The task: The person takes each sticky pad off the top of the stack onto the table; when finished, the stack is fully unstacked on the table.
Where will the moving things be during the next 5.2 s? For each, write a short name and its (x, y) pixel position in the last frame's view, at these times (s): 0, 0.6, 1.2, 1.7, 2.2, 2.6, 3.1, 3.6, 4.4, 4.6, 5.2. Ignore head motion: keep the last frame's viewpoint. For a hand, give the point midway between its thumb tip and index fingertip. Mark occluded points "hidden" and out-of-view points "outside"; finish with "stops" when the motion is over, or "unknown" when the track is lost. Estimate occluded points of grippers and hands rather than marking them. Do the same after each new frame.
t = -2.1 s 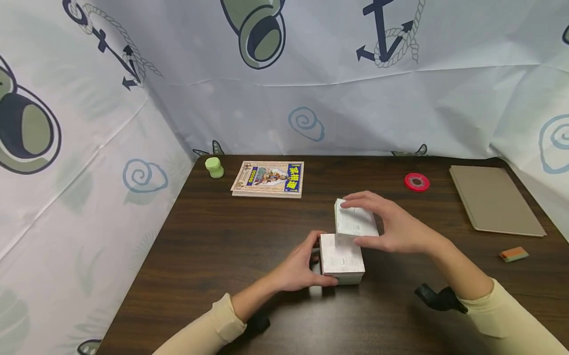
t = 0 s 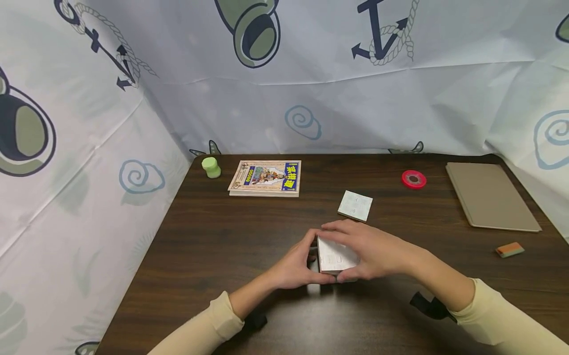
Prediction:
cream patterned sticky pad: (337, 253) (340, 252) (383, 208) stops
pink sticky pad: hidden (336, 251) (336, 251) (336, 251) (336, 251) (336, 251) (333, 256) (334, 256) (392, 222) (417, 216) (423, 221)
right hand: (320, 255) (323, 255) (367, 210) (370, 214) (367, 211) (328, 240) (316, 263) (316, 260) (374, 224) (397, 217) (407, 221)

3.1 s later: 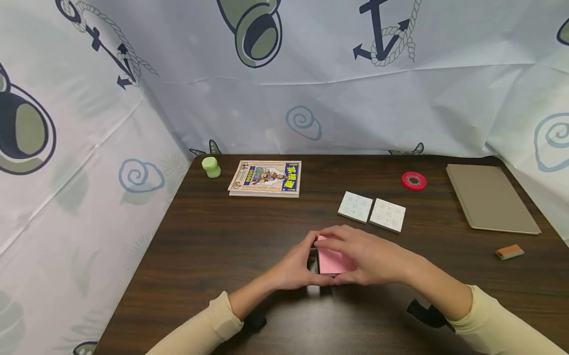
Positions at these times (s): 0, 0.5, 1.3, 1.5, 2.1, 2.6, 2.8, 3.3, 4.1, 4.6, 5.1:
pink sticky pad: (335, 257) (335, 257) (394, 223) (418, 217) (424, 223) stops
lilac patterned sticky pad: hidden hidden (338, 256) (338, 256) (338, 256) (338, 256) (338, 256) (338, 256) (340, 255) (334, 202) (319, 196)
right hand: (316, 263) (316, 261) (374, 225) (398, 218) (407, 223) (402, 217) (385, 216) (330, 260) (326, 260) (322, 208) (310, 199)

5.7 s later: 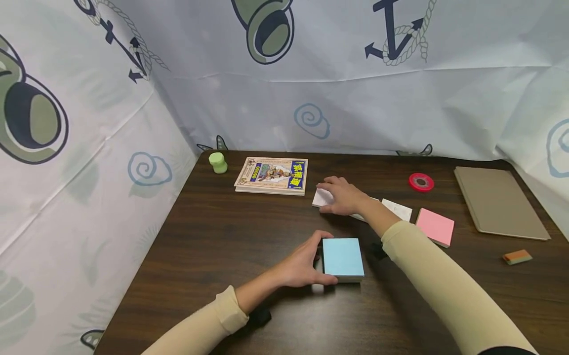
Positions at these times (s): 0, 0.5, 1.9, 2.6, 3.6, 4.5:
blue sticky pad: (342, 257) (342, 257) (369, 249) (396, 253) stops
yellow sticky pad: hidden hidden (342, 259) (342, 259) (342, 259) (355, 259)
right hand: (311, 198) (314, 229) (349, 255) (379, 257) (338, 269) (340, 265)

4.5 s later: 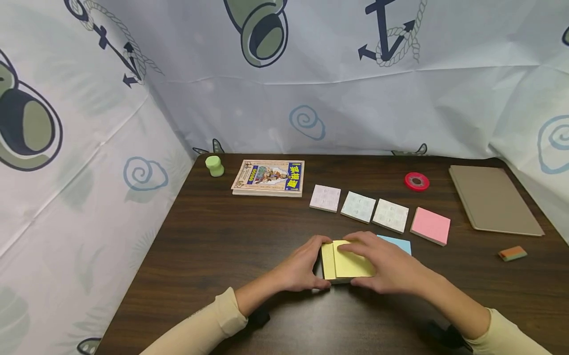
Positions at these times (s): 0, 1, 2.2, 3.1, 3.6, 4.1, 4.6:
yellow sticky pad: (353, 259) (438, 266) (434, 272) stops
yellow sticky pad: (328, 261) (328, 261) (328, 261) (353, 255) (372, 187) (372, 177) (371, 181)
right hand: (338, 265) (420, 271) (335, 274) (342, 261) (362, 194) (363, 181) (362, 183)

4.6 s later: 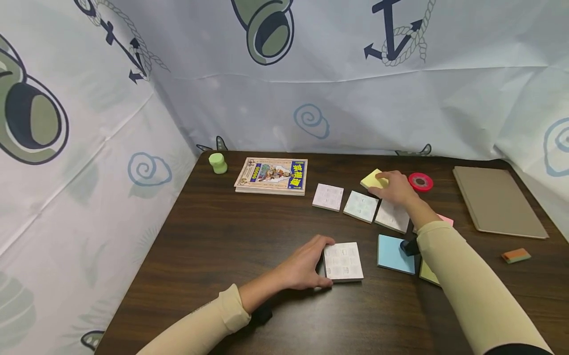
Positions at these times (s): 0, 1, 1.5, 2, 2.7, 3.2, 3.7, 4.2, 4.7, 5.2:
white patterned sticky pad: (343, 261) (343, 261) (341, 266) (349, 265) (330, 220) (311, 225) stops
right hand: (366, 182) (335, 264) (332, 273) (339, 271) (321, 228) (306, 230) (308, 226) (337, 250) (338, 272) (338, 272)

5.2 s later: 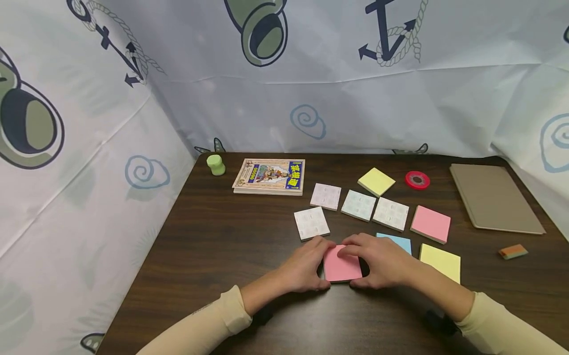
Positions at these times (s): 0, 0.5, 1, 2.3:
pink sticky pad: (341, 263) (358, 244) (343, 181) (329, 173)
right hand: (338, 270) (354, 249) (339, 187) (325, 176)

